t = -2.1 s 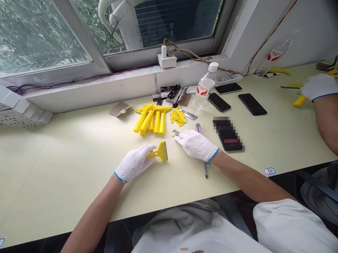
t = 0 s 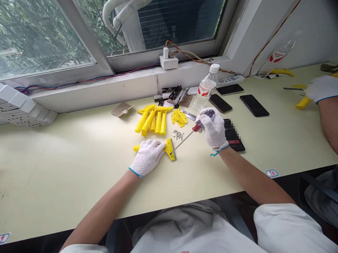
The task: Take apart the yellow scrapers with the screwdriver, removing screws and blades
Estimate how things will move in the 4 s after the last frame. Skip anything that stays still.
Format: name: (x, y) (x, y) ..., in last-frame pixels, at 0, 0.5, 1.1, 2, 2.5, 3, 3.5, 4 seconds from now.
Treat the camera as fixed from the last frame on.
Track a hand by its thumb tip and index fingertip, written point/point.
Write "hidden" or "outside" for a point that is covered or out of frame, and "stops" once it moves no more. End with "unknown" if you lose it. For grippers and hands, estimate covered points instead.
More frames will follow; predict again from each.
red and purple handled screwdriver: (197, 127) (194, 131) (175, 130) (174, 129) (177, 133) (177, 135) (175, 133) (174, 136)
right hand: (201, 116)/(202, 115) (196, 122)/(199, 118) (168, 113)/(183, 122) (171, 130)/(172, 131) (176, 124)/(172, 125) (174, 130)/(175, 135) (173, 128)/(175, 130) (172, 129)/(171, 131)

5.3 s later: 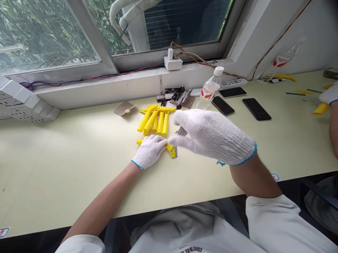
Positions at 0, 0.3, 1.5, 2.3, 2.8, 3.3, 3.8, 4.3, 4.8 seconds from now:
red and purple handled screwdriver: (180, 134) (180, 141) (178, 139) (178, 134) (179, 132) (179, 129) stops
right hand: (176, 132)/(180, 130) (182, 134)/(182, 143) (180, 134)/(178, 140) (173, 132)/(176, 132) (173, 127)/(173, 127) (176, 129)/(172, 125) stops

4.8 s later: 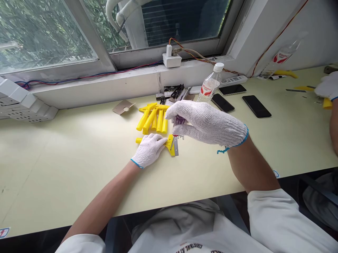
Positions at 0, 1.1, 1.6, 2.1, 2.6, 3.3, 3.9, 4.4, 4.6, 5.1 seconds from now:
red and purple handled screwdriver: (177, 127) (177, 139) (178, 140) hidden hidden (179, 132) (186, 126) (204, 124) (204, 132) (202, 137)
right hand: (175, 124)/(170, 122) (177, 135)/(174, 140) (182, 137)/(177, 142) unknown

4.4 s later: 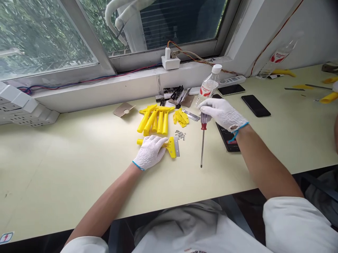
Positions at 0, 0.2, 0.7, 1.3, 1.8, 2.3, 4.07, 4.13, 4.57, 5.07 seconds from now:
yellow scraper handle: (168, 145) (168, 146) (165, 146) (163, 145) (164, 145) (163, 144) stops
red and purple handled screwdriver: (204, 125) (204, 132) (202, 138) stops
metal scraper blade: (177, 146) (177, 147) (176, 147) (180, 155) (183, 157) (184, 159) hidden (191, 115) stops
right hand: (200, 110)/(198, 111) (199, 120)/(199, 124) (190, 132)/(190, 127) (184, 164)/(179, 153) (186, 170)/(175, 147) (186, 170)/(178, 150) unknown

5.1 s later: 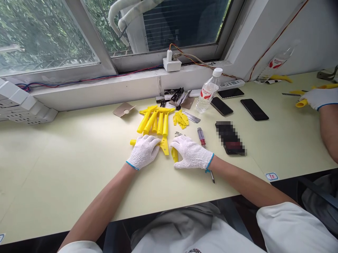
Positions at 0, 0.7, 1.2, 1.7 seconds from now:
yellow blade clamp plate: (175, 154) (176, 146) (189, 131) (190, 130)
left hand: (157, 145)/(161, 143) (163, 153)/(168, 149) (172, 172)/(182, 163) (183, 158)/(186, 144)
right hand: (175, 164)/(172, 150) (177, 151)/(178, 149) (199, 122)/(194, 126) (200, 120)/(193, 124)

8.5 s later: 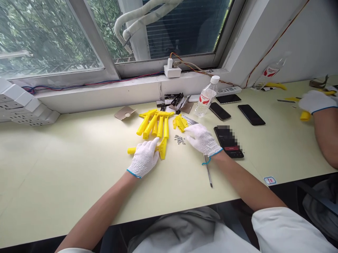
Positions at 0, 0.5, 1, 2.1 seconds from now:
yellow scraper handle: (159, 149) (167, 156) (166, 156) (159, 168)
metal scraper blade: (191, 121) (190, 120) (191, 121) (167, 148)
yellow blade clamp plate: (164, 148) (172, 157) (171, 157) (166, 153)
left hand: (155, 151)/(159, 140) (162, 159)/(170, 151) (161, 159)/(168, 152) (170, 165)/(172, 153)
right hand: (186, 136)/(182, 130) (190, 121)/(192, 116) (198, 120)/(198, 120) (171, 156)/(174, 155)

